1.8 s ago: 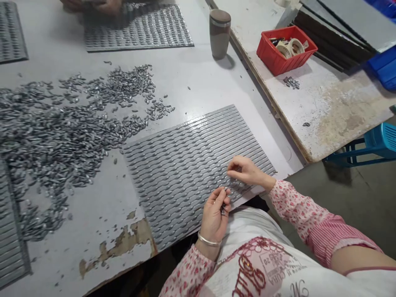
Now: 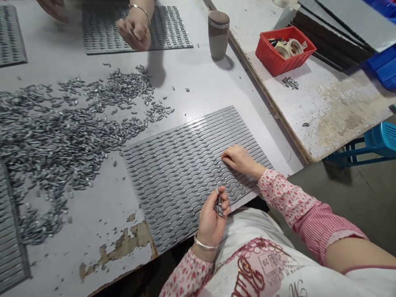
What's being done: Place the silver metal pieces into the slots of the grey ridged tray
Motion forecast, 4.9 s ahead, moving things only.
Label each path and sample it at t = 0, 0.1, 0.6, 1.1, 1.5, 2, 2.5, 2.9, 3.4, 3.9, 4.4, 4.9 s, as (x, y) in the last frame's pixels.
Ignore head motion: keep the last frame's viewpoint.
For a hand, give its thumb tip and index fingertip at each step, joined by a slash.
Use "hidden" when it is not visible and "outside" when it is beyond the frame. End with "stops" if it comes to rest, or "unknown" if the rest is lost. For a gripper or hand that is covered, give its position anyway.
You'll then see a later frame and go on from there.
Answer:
handful of silver metal pieces: (219, 205) (220, 206) (221, 202) (221, 207) (218, 205) (217, 205) (216, 199) (216, 202) (216, 201) (209, 193) (214, 196) (213, 198)
small silver metal piece: hidden hidden hidden hidden (220, 185) (218, 151) hidden hidden hidden hidden hidden hidden
small silver metal piece: hidden hidden hidden hidden hidden hidden hidden hidden (218, 183) (218, 148) (218, 148) hidden
left hand: (219, 191)/(223, 189) (221, 191)/(225, 191) (220, 189)/(225, 187) (224, 192)/(225, 190) (220, 187)/(218, 189) (217, 188)/(218, 188) (208, 185)/(217, 177) (216, 187)/(219, 178) (218, 185)/(215, 184) (208, 184)/(210, 176) (213, 187)/(212, 183) (213, 184)/(211, 186)
right hand: (224, 158)/(224, 161) (225, 157)/(225, 158) (223, 169)/(224, 170) (222, 155)/(222, 157) (222, 188)/(220, 184) (222, 151)/(220, 153) (216, 174)/(216, 174) (219, 170)/(222, 172) (219, 185)/(220, 182) (217, 147)/(220, 149) (218, 147)/(222, 149) (217, 186)/(216, 185)

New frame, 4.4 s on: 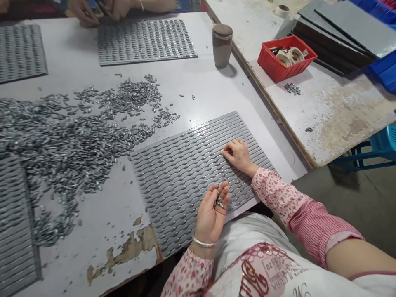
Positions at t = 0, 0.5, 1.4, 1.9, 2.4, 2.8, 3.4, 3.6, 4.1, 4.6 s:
handful of silver metal pieces: (219, 200) (218, 202) (220, 198) (217, 200) (216, 198) (215, 195) (213, 198) (213, 194) (217, 192) (213, 193)
small silver metal piece: hidden (219, 188) (219, 149) hidden hidden hidden hidden hidden hidden hidden
small silver metal piece: hidden hidden hidden (218, 184) (213, 178) (217, 145) hidden hidden hidden hidden
small silver metal piece: hidden hidden hidden hidden hidden hidden hidden (212, 181) (214, 144) hidden
left hand: (218, 191)/(217, 187) (218, 188)/(216, 190) (217, 190)/(218, 183) (217, 188)/(213, 187) (215, 184)/(214, 183) (214, 185)/(216, 180) (212, 182)/(211, 182) (211, 179)/(212, 181) (214, 183)/(215, 179) (212, 182)/(209, 179)
right hand: (223, 152)/(226, 153) (222, 190)/(221, 189) (221, 150)/(221, 152) (220, 186)/(221, 183) (215, 182)/(216, 181) (219, 146)/(217, 148) (216, 154)/(216, 154) (216, 185)/(215, 181) (216, 143)/(216, 145) (212, 163)/(213, 162)

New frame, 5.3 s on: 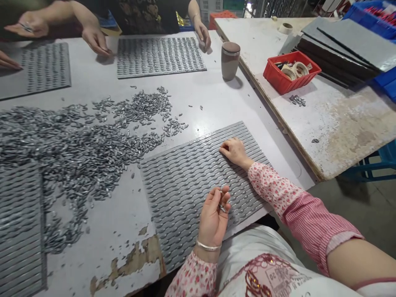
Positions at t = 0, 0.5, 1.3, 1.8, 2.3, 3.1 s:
small silver metal piece: hidden (217, 188) (221, 146) hidden hidden hidden
small silver metal piece: hidden hidden hidden (215, 186) (218, 143) hidden
right hand: (220, 149)/(222, 151) (221, 190)/(221, 188) (220, 144)/(223, 146) (216, 188)/(218, 187) (218, 141)/(219, 144) (221, 140)/(220, 141)

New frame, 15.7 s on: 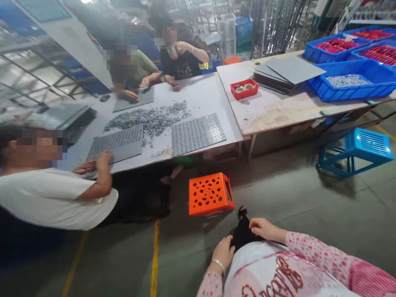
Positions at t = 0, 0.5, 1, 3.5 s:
left hand: (233, 249)/(235, 239) (235, 182)/(233, 180) (225, 164)/(223, 166) unknown
right hand: (255, 232)/(251, 231) (264, 172)/(262, 173) (246, 150)/(248, 155) (220, 132)/(221, 134)

